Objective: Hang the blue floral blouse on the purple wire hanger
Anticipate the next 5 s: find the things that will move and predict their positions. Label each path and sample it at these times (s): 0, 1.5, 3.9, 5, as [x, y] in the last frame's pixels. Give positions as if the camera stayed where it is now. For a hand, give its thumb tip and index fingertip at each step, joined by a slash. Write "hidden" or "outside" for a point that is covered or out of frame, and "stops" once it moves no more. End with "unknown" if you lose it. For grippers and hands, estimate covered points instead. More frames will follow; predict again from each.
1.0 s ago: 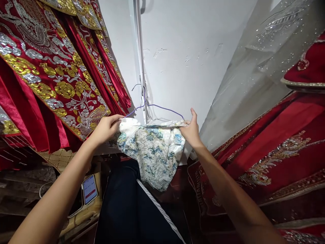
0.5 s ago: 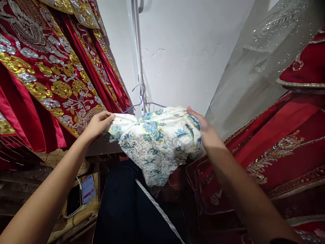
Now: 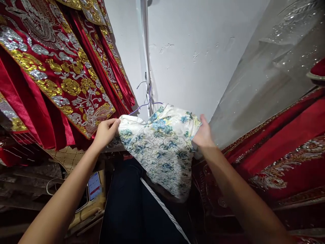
blue floral blouse: [161, 146] [145, 201] [140, 150] [153, 147]
purple wire hanger: [149, 106] [127, 145] [148, 117] [148, 117]
left hand: [120, 121]/[122, 123] [149, 129]/[138, 140] [146, 173]/[146, 165] [152, 176]/[149, 173]
right hand: [200, 112]/[184, 114] [152, 135]/[147, 130] unknown

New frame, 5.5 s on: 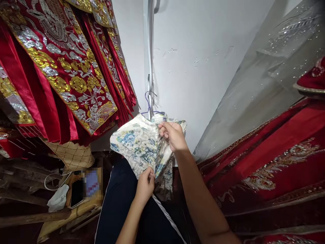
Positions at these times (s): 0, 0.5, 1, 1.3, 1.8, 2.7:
blue floral blouse: [145, 146] [151, 146] [140, 144] [154, 151] [159, 158] [139, 168]
left hand: [155, 174]/[154, 179] [149, 130]/[151, 127] [102, 139]/[107, 141] [131, 160]/[131, 162] [150, 161]/[151, 155] [130, 170]/[122, 179]
right hand: [161, 123]/[158, 128] [153, 130]/[151, 135] [152, 160]/[152, 167] [149, 177]/[150, 184] [154, 160]/[143, 160] unknown

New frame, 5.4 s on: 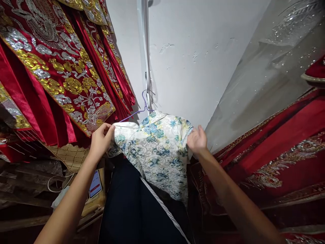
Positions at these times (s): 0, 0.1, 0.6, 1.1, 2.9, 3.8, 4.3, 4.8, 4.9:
blue floral blouse: [157, 150] [159, 151] [151, 152] [131, 203] [153, 151] [153, 151] [143, 147] stops
purple wire hanger: [144, 112] [145, 112] [118, 121] [113, 182] [150, 113] stops
left hand: [115, 128]/[114, 131] [115, 127]/[115, 130] [115, 123]/[114, 131] [133, 139]/[149, 156] [136, 156]/[137, 153] [134, 157]/[135, 154] [134, 164]/[135, 164] [133, 165]/[136, 164] [131, 165]/[133, 163]
right hand: [193, 124]/[179, 123] [195, 121]/[182, 120] [186, 126]/[158, 138] [149, 139]/[145, 138] [201, 123]/[192, 120] unknown

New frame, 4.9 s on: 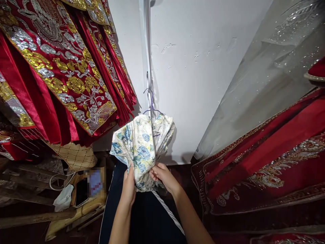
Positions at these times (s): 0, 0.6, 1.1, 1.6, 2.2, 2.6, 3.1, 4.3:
blue floral blouse: [143, 146] [144, 147] [149, 143] [151, 143] [157, 138] [148, 144] [159, 150] [150, 171]
left hand: [132, 164]/[134, 162] [131, 164]/[132, 163] [150, 171]/[151, 169] [156, 169]/[158, 173] [149, 125]/[150, 128] [113, 141]/[115, 145] [136, 155]/[140, 155] [134, 167]/[125, 176]
right hand: [150, 165]/[151, 172] [153, 169]/[158, 176] [148, 170]/[148, 179] [161, 120]/[159, 125] [155, 135]/[154, 142] [155, 156]/[156, 163] [155, 158]/[155, 165] [162, 135]/[161, 137]

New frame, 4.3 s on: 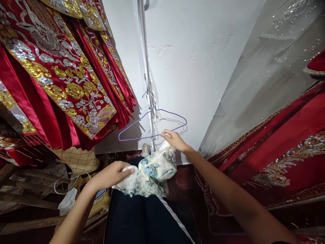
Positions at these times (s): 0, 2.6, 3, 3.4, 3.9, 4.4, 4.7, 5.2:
blue floral blouse: [151, 173] [158, 151] [160, 147] [169, 139] [140, 198] [140, 158] [146, 152] [157, 144]
purple wire hanger: [153, 122] [152, 113] [151, 109] [169, 97] [136, 143] [121, 131] [127, 118] [149, 111]
left hand: [135, 170]/[127, 179] [130, 121]/[132, 118] [128, 119]/[131, 117] [129, 118]/[130, 114] [145, 147]/[150, 145] [114, 128]/[121, 131] [112, 120]/[111, 113] [142, 144]/[139, 146]

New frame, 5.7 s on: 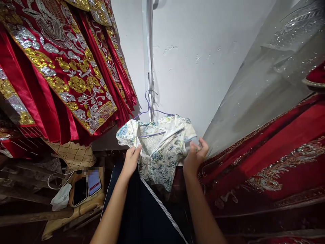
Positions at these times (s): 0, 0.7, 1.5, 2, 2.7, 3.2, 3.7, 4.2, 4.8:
blue floral blouse: [158, 146] [147, 143] [146, 146] [150, 142] [148, 147] [143, 144] [150, 142] [148, 143] [137, 144]
left hand: [143, 147]/[140, 155] [145, 163]/[145, 165] [145, 165]/[147, 168] [155, 171]/[154, 174] [158, 167]/[160, 169] [149, 168]/[151, 165] [152, 145]/[153, 140] [145, 134]/[142, 125] [97, 137]/[100, 135]
right hand: [192, 143]/[199, 140] [151, 162]/[155, 175] [152, 160]/[152, 171] [149, 166]/[150, 175] [164, 124]/[164, 131] [155, 125]/[155, 132] [161, 134]/[160, 140] [157, 136]/[156, 143] [156, 154]/[156, 161]

